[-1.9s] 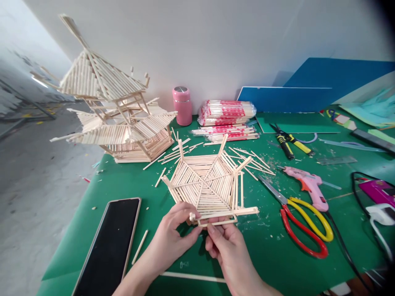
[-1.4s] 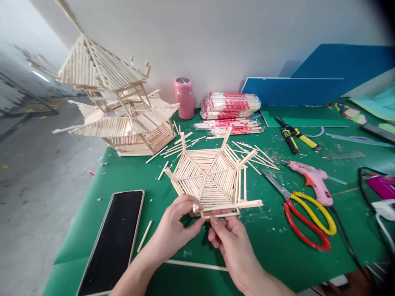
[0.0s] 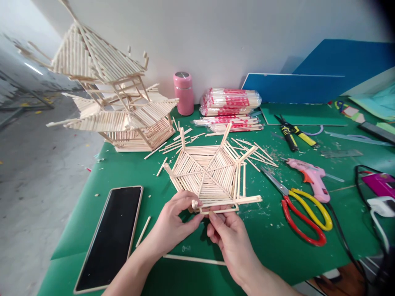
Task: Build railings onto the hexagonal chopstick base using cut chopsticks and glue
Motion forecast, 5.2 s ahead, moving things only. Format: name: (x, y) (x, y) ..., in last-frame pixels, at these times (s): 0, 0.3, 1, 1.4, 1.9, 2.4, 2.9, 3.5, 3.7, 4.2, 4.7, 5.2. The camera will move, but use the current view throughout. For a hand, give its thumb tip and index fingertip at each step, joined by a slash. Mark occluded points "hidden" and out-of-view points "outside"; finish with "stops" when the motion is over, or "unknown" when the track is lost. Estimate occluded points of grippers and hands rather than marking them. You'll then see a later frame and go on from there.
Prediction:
right hand: (210, 211)/(210, 213) (210, 211)/(210, 213) (210, 212)/(210, 211) (210, 211)/(210, 212) (211, 210)/(210, 211) (210, 212)/(209, 213) (211, 211)/(210, 211) (211, 212)/(210, 213) (211, 212)/(210, 213) (211, 216)/(209, 212) (246, 225)/(248, 212) (241, 209)/(237, 197)

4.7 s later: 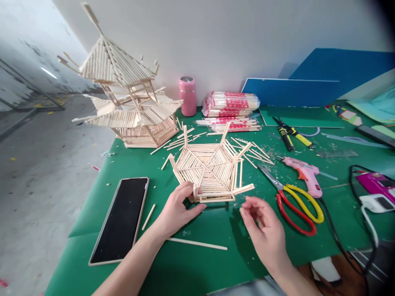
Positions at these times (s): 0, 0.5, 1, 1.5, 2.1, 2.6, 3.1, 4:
hexagonal chopstick base: (206, 166) (205, 166) (205, 165) (204, 165) (205, 165) (209, 169) (214, 171) (214, 172)
cut chopstick rail: (217, 200) (217, 200) (217, 200) (217, 200) (217, 200) (229, 202) (241, 200) (244, 202)
tiny chopstick stub: (201, 198) (201, 198) (201, 198) hidden hidden hidden (226, 207) (228, 209)
left hand: (203, 204)/(203, 196) (204, 202)/(203, 197) (204, 202)/(203, 198) (202, 199)/(202, 199) (198, 198)/(202, 199) (210, 203)/(215, 209) (222, 208)/(226, 212) (218, 222)/(218, 224)
right hand: (241, 212)/(243, 202) (237, 199)/(234, 188) (236, 199)/(234, 189) (236, 200)/(234, 189) (245, 206)/(247, 195) (216, 209)/(213, 211) (230, 205)/(230, 214) (231, 208)/(234, 217)

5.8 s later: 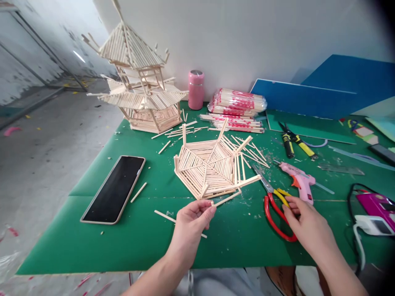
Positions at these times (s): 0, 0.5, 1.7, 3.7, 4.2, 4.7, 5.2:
pink hot glue gun: (302, 178) (302, 178) (302, 178) (322, 198) (256, 203) stops
red and yellow scissors: (276, 201) (291, 207) (283, 209) stops
left hand: (216, 207)/(214, 207) (217, 208)/(214, 208) (225, 251)/(232, 269) (215, 201)/(216, 209) stops
right hand: (285, 207)/(285, 200) (301, 216)/(300, 210) (230, 242)/(225, 245) (307, 229)/(299, 222) (260, 226)/(252, 211) (258, 226)/(251, 209) (258, 224)/(252, 207)

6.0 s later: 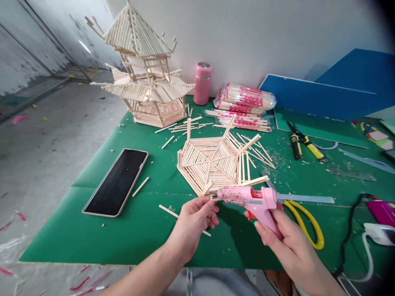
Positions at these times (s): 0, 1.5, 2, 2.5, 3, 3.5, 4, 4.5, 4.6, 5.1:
left hand: (219, 201)/(219, 207) (216, 201)/(217, 206) (216, 202)/(217, 206) (217, 202)/(217, 205) (216, 204)/(217, 204) (216, 204)/(214, 198) stops

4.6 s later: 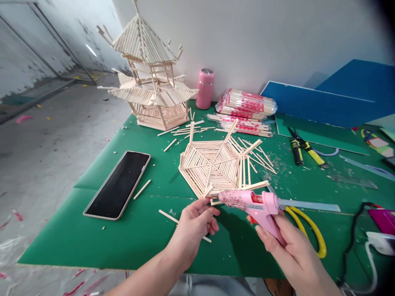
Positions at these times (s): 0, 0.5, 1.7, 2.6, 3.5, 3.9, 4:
pink hot glue gun: (257, 206) (256, 206) (260, 207) (263, 206) (298, 212) (328, 202) (340, 197)
left hand: (217, 208)/(215, 203) (216, 208)/(215, 202) (218, 204)/(220, 211) (219, 204)/(220, 211) (218, 199)/(220, 210) stops
right hand: (261, 230)/(253, 211) (261, 230)/(254, 211) (264, 234)/(256, 214) (264, 232)/(257, 213) (294, 236)/(284, 226) unknown

